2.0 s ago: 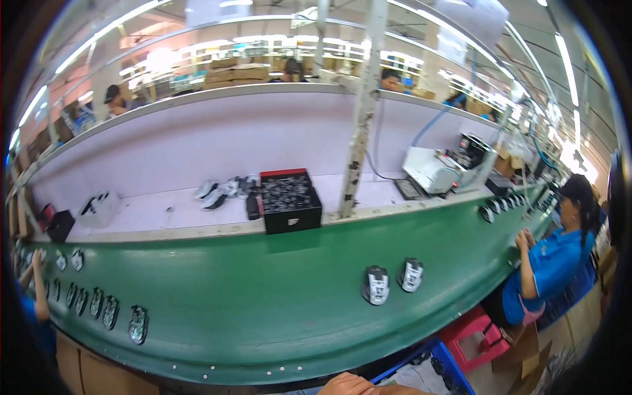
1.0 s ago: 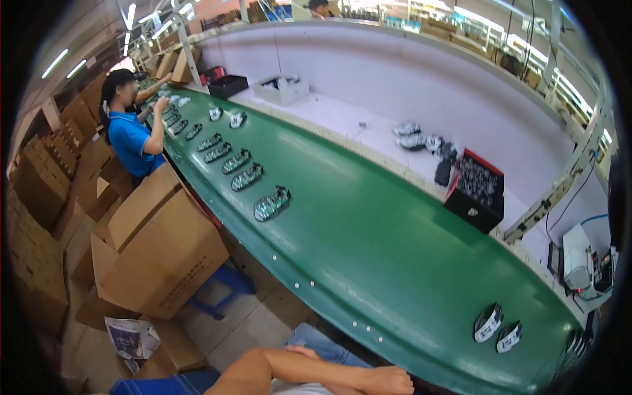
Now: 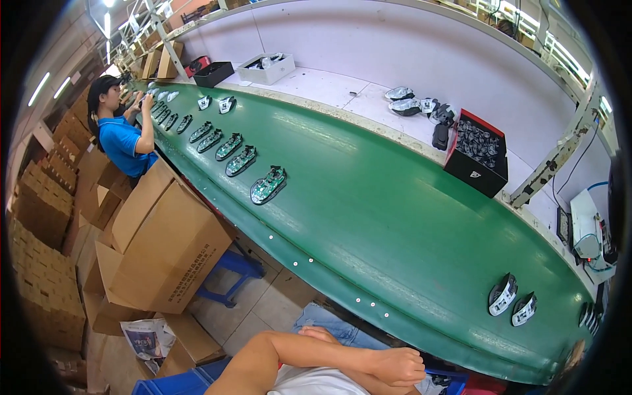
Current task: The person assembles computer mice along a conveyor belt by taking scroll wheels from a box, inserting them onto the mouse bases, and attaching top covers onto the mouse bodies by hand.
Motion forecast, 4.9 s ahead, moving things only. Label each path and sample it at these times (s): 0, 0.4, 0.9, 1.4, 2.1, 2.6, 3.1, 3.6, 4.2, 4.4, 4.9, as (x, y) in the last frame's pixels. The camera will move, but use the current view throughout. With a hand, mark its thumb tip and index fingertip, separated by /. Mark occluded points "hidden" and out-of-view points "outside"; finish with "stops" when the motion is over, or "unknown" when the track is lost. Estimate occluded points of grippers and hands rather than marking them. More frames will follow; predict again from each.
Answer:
mouse base with green circuit board: (269, 185) (269, 185) (269, 185) (269, 185) (269, 185) (303, 192) (426, 268) (425, 248) (432, 247) stops
left hand: (416, 383)/(410, 377) (417, 386)/(412, 379) (414, 385)/(408, 379) (413, 387)/(405, 381) (283, 187)/(285, 165) (306, 191)/(306, 177) (421, 270)/(430, 249) (428, 244)/(434, 227) (432, 250)/(439, 233) stops
right hand: (302, 347)/(297, 334) (303, 348)/(302, 333) (301, 339)/(293, 333) (302, 331)/(295, 334) (400, 363)/(391, 361) outside outside (486, 171)/(487, 164) (451, 153)/(458, 140) (456, 154)/(463, 150) (483, 148)/(480, 143)

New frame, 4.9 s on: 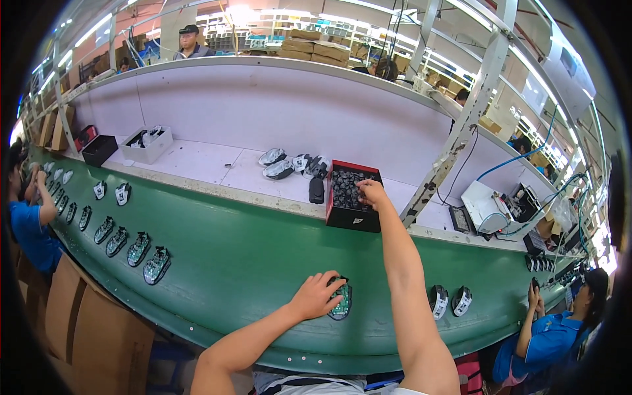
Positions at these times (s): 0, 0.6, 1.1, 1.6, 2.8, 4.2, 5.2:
mouse base with green circuit board: (340, 299) (342, 292) (342, 292) (342, 292) (353, 299) (356, 302) (357, 301)
handful of black scroll wheels: (362, 192) (351, 230) (328, 306) (323, 308) hidden hidden hidden
black scroll wheel: hidden hidden hidden (339, 294) (354, 283) hidden (361, 286)
left hand: (340, 298)/(343, 281) (322, 274)/(325, 267) (319, 284)/(343, 294) (325, 285)/(335, 297) (340, 320)/(351, 309) (346, 319)/(349, 305) (307, 277)/(314, 274)
right hand: (359, 188)/(355, 184) (350, 221)/(358, 224) (322, 311)/(328, 297) (338, 300)/(338, 285) (358, 287)/(361, 274) (355, 275)/(355, 260) (445, 387)/(429, 368)

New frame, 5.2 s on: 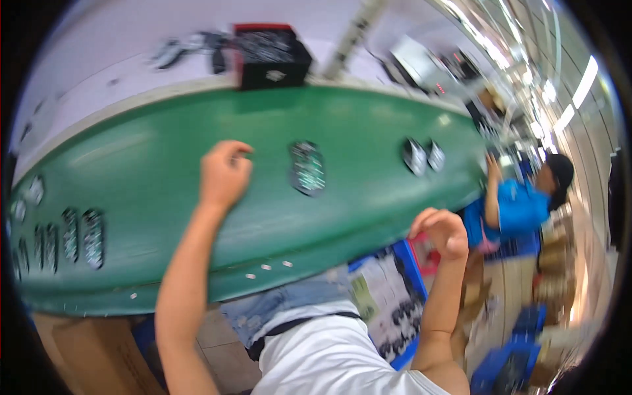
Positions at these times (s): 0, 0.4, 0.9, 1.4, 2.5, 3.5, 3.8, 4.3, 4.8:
handful of black scroll wheels: hidden (204, 166) (195, 164) (202, 172) (246, 178) (252, 177) (252, 176) (240, 189) hidden
black and silver mouse top cover: hidden (397, 317) (400, 314) (396, 312) (312, 156) (325, 164) (339, 169) (362, 165) (362, 165)
left hand: (240, 159)/(246, 153) (208, 147)/(216, 139) (197, 147)/(206, 143) (208, 152)/(216, 150) (256, 175)/(260, 175) (261, 177)/(265, 178) (259, 174)/(263, 174) (244, 180)/(256, 144) (208, 178)/(219, 170)
right hand: (446, 249)/(420, 229) (400, 319)/(405, 312) (392, 323)/(405, 313) (390, 311)/(406, 309) (310, 164)/(324, 139) (318, 136)/(313, 126) (333, 162)/(323, 147) (246, 196)/(238, 172) (264, 184)/(262, 167)

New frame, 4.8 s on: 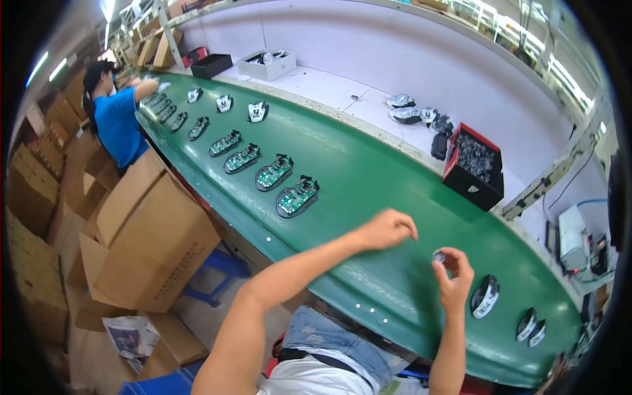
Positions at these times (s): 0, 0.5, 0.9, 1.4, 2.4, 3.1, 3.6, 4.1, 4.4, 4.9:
mouse base with green circuit board: (297, 197) (304, 195) (392, 242) (437, 276) stops
handful of black scroll wheels: hidden hidden hidden hidden (407, 257) hidden hidden (387, 248) (375, 231) (375, 224)
black scroll wheel: (439, 258) (424, 257) (436, 252) (445, 263) stops
left hand: (406, 229)/(415, 230) (295, 212)/(275, 191) (389, 261)/(359, 234) (418, 267)/(400, 257) (418, 262)/(405, 258) (415, 267)/(417, 258) (417, 275)/(436, 262) (401, 251)/(404, 249) (392, 234)/(392, 233) (389, 228)/(389, 225)
right hand: (434, 262)/(441, 250) (417, 261)/(424, 252) (429, 258)/(438, 246) (440, 270)/(446, 255) (441, 267)/(449, 254) (443, 269)/(450, 252) (448, 281)/(462, 261) outside outside outside

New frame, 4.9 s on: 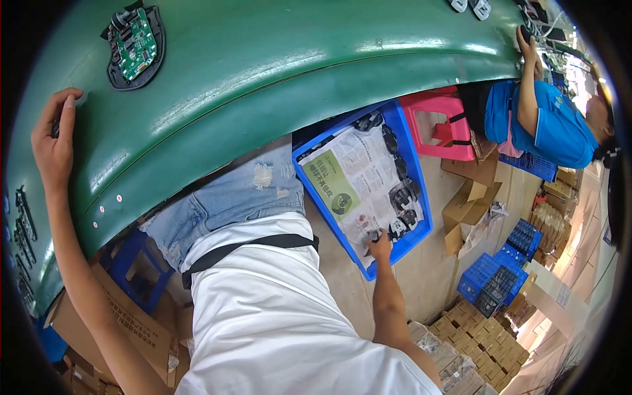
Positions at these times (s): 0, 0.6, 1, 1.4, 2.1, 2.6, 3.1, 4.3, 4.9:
handful of black scroll wheels: (56, 127) (74, 134) (80, 132) (88, 130) (97, 144) (94, 161) (92, 145) (94, 139) (84, 200)
black and silver mouse top cover: (372, 238) hidden hidden hidden (66, 60) (70, 68) (87, 61) (183, 14) outside
left hand: (67, 104)/(72, 97) (84, 109)/(86, 110) (76, 145)/(99, 153) (94, 119)/(113, 112) (100, 133)/(108, 125) (93, 143)/(97, 140) (92, 136)/(96, 133) (93, 131)/(96, 130) (62, 156)/(102, 150)
right hand: (368, 241)/(380, 229) (349, 126)/(340, 60) unknown

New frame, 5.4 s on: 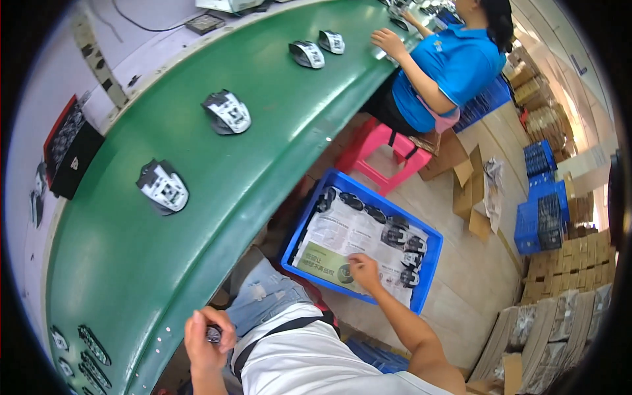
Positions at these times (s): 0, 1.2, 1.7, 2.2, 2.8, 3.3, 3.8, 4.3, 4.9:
mouse base with green circuit board: (94, 345) (97, 343) (138, 303) stops
handful of black scroll wheels: (213, 335) hidden hidden (121, 316) (96, 300) (91, 309) (109, 304) (106, 302) hidden
black scroll wheel: hidden hidden hidden hidden (102, 290) (100, 302) (119, 295) stops
black and silver mouse top cover: (409, 278) (386, 228) (392, 227) (297, 218) (76, 272) (89, 258) (88, 263) (90, 276) (90, 276)
left hand: (192, 310)/(225, 327) (92, 336)/(85, 348) (128, 302)/(126, 322) (128, 305)/(130, 299) (102, 294)/(100, 285) (96, 306)/(95, 296) (117, 295)/(114, 287) stops
right hand: (351, 265)/(348, 260) (389, 227)/(399, 216) (385, 229)/(399, 216) (289, 238)/(287, 177) (109, 262)/(98, 227) (112, 256)/(106, 227) (107, 260)/(103, 231) (96, 253)/(98, 231) (91, 253)/(97, 234)

